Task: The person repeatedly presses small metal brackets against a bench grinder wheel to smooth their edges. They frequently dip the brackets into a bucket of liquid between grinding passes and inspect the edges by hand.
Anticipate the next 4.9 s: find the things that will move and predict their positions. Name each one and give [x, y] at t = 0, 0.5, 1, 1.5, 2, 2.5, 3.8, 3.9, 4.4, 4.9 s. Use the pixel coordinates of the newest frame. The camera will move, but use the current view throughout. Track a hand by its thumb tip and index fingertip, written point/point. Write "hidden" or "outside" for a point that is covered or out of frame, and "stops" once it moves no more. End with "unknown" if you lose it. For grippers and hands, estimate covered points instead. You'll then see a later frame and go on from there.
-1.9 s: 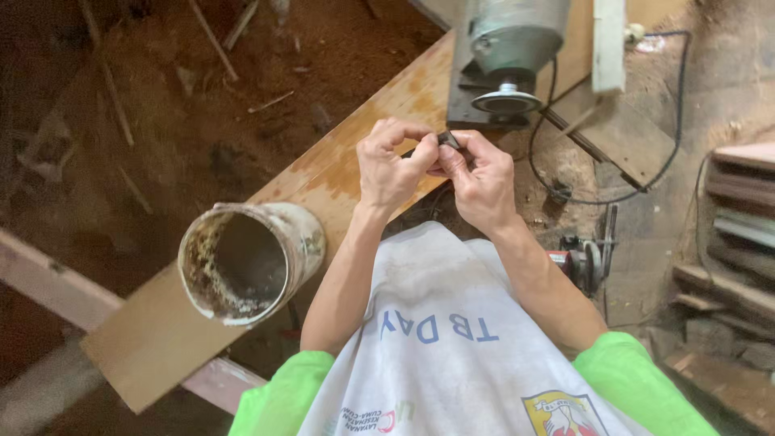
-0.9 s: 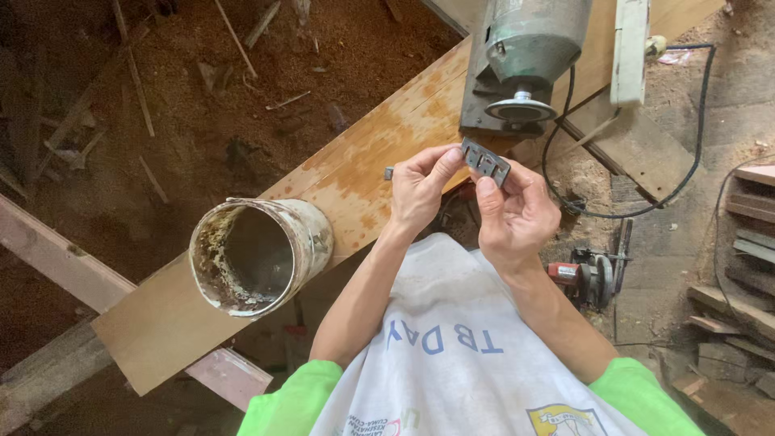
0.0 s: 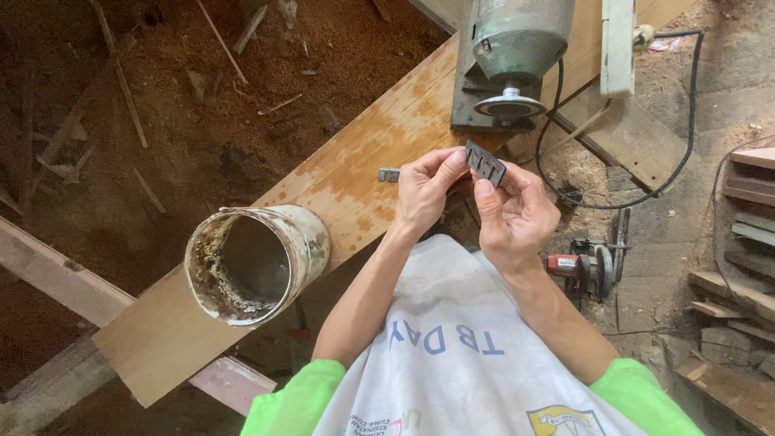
slotted dark metal bracket: [486, 163] [496, 175] [484, 162] [479, 119] [479, 115] [485, 116] [496, 157] [501, 161] [511, 164] [512, 163]
left hand: [458, 157]/[468, 151] [467, 174]/[466, 157] [462, 163]/[465, 153] [458, 120]/[461, 108] [459, 117]/[462, 109] [465, 119]/[469, 117] [478, 162]/[471, 144] [481, 164]/[478, 145] [492, 166]/[493, 148] [496, 165]/[496, 148]
right hand: [483, 184]/[497, 162] [519, 177]/[532, 171] [503, 167]/[508, 163] [496, 126]/[500, 118] [495, 120]/[496, 117] [501, 121]/[502, 120] [514, 177]/[515, 166] [511, 183]/[517, 170] [521, 189]/[528, 171] [517, 189]/[529, 170]

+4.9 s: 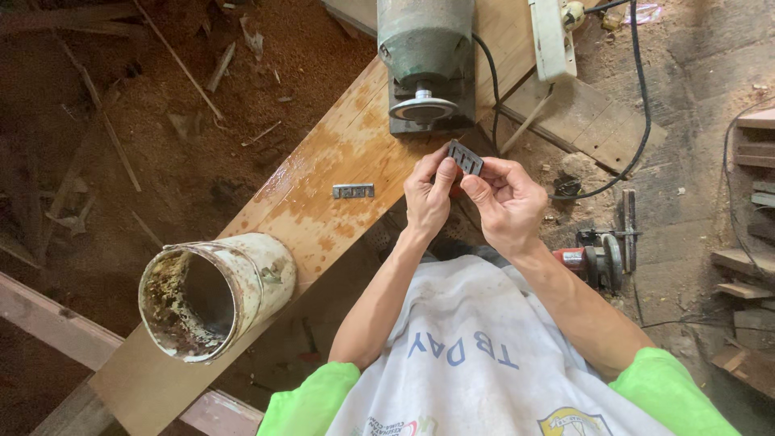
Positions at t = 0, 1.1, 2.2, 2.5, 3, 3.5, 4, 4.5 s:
slotted dark metal bracket: [465, 157] [447, 180] [442, 153] [429, 126] [436, 122] [439, 121] stops
left hand: [452, 162]/[451, 145] [428, 184]/[424, 162] [420, 159]/[420, 146] [413, 133]/[413, 125] [420, 129]/[419, 119] [424, 128]/[422, 117] stops
right hand: [470, 182]/[479, 162] [466, 178]/[476, 168] [459, 153]/[463, 150] [449, 130]/[452, 120] [456, 122]/[459, 113] [460, 123]/[462, 111] [466, 122]/[469, 113] [464, 121]/[470, 114]

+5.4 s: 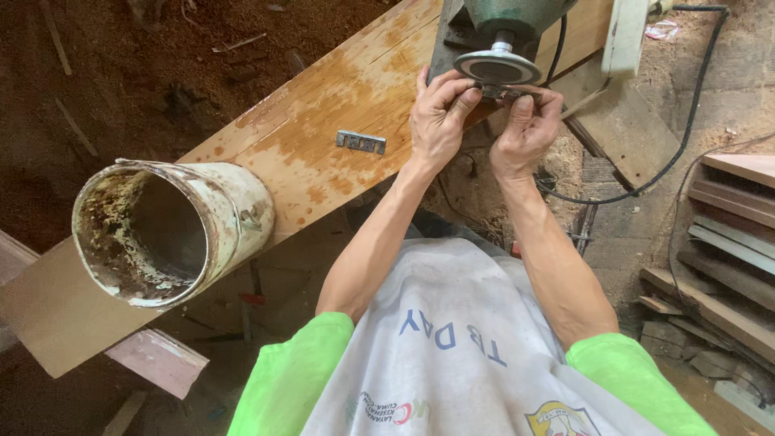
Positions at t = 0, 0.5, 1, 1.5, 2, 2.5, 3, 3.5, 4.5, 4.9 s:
slotted dark metal bracket: [498, 92] [494, 92] [429, 130] [424, 132] [424, 137] [451, 145] [457, 144] [463, 89] [475, 84] [481, 86]
left hand: [480, 94]/[476, 85] [476, 92]/[473, 85] [411, 131]/[414, 115] [407, 135]/[412, 120] [411, 141]/[408, 116] [429, 146]/[425, 122] [438, 145]/[435, 119] [440, 88]/[445, 77] [451, 84]/[455, 73] [460, 86]/[462, 77]
right hand: [525, 100]/[523, 96] [520, 102]/[523, 95] [439, 153]/[448, 137] [426, 157]/[439, 139] [443, 155]/[450, 144] [473, 151]/[485, 140] [481, 153]/[490, 143] [485, 99]/[487, 88] [492, 90]/[494, 92] [499, 92]/[500, 91]

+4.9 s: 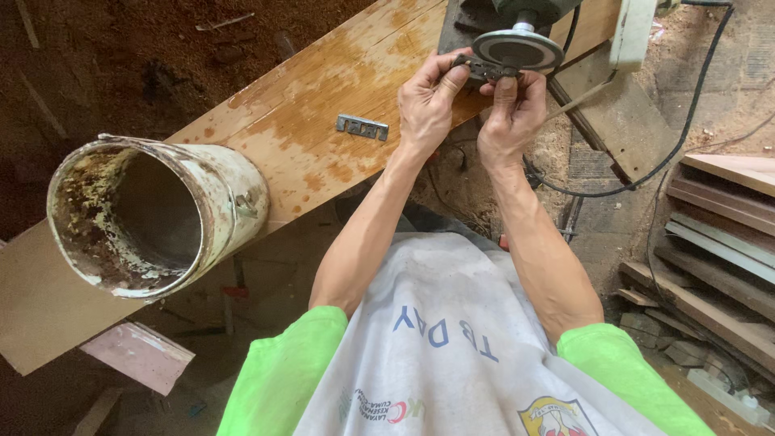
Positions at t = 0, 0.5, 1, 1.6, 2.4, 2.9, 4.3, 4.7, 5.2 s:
slotted dark metal bracket: [487, 70] [474, 67] [483, 69] [475, 99] [487, 124] [492, 126] [478, 132] [471, 131] [459, 82]
left hand: [465, 69]/[467, 60] [451, 65]/[455, 55] [461, 68]/[463, 57] [452, 100]/[448, 81] [469, 126]/[469, 110] [476, 126]/[475, 109] [452, 132]/[451, 103] [447, 132]/[445, 106] [436, 83]/[438, 73]
right hand: [505, 77]/[506, 76] [495, 74]/[497, 78] [502, 75]/[502, 76] [503, 113]/[501, 110] [494, 152]/[503, 139] [496, 153]/[507, 142] [507, 143]/[524, 136] [499, 141]/[517, 132] [484, 92]/[488, 84]

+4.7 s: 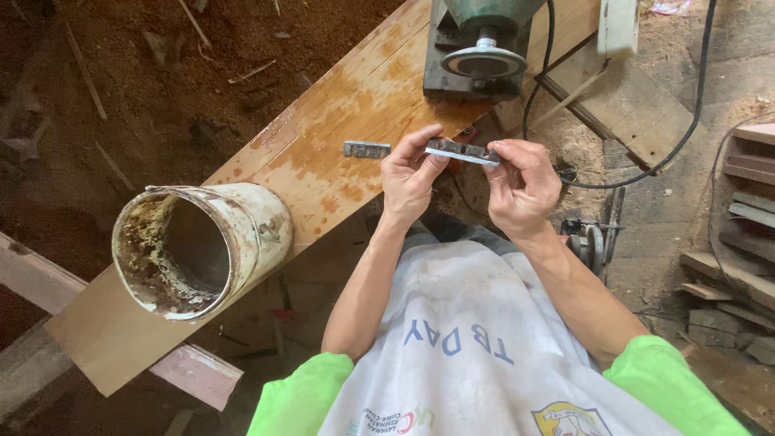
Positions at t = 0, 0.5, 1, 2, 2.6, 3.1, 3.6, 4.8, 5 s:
slotted dark metal bracket: [461, 151] [447, 106] [449, 93] [456, 92] [456, 92] [445, 108] [224, 271] [412, 134] [394, 133]
left hand: [442, 154]/[438, 130] [426, 111]/[428, 101] [425, 96]/[431, 88] [434, 92]/[439, 86] [435, 92]/[440, 85] [430, 113]/[424, 98] [358, 240]/[366, 231] [410, 145]/[413, 141] [388, 140]/[388, 135]
right hand: [486, 157]/[500, 147] [469, 112]/[473, 103] [468, 98]/[472, 98] [475, 96]/[482, 100] [476, 96]/[480, 100] [467, 114]/[464, 109] [240, 273]/[240, 263] [419, 126]/[419, 125] [422, 133]/[421, 131]

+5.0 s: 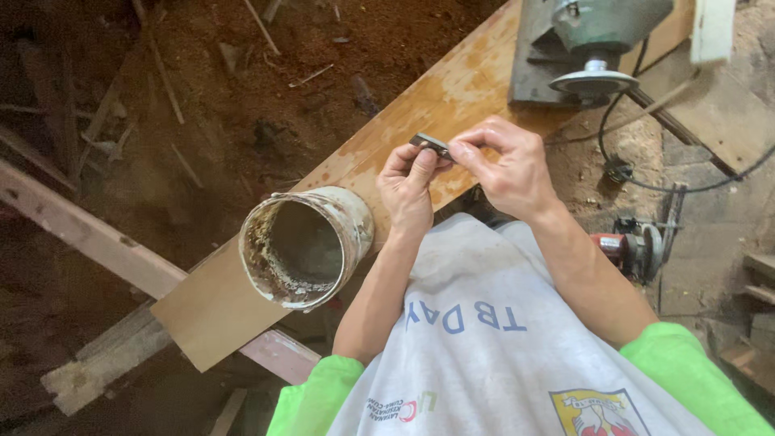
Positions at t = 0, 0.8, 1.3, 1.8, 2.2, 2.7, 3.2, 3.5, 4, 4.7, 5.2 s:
slotted dark metal bracket: [434, 147] [438, 134] [451, 133] [341, 187] [361, 179] [383, 170] [540, 151] [546, 151] [538, 144] [466, 158] [462, 166]
left hand: [428, 152]/[428, 147] [428, 139]/[439, 141] [438, 136]/[450, 146] [359, 246]/[340, 239] [397, 251]/[393, 249] [370, 186]/[371, 172] [511, 147]/[516, 135] [518, 149]/[523, 138] [511, 143]/[518, 132] [447, 156]/[435, 136] [444, 166]/[433, 146]
right hand: [460, 147]/[459, 145] [448, 157]/[455, 143] [458, 153]/[466, 138] [338, 201]/[329, 193] [305, 271]/[307, 266] [383, 181]/[387, 169] [549, 178]/[558, 150] [553, 178]/[564, 155] [543, 170]/[552, 146] [495, 169]/[499, 161] [488, 170]/[494, 158]

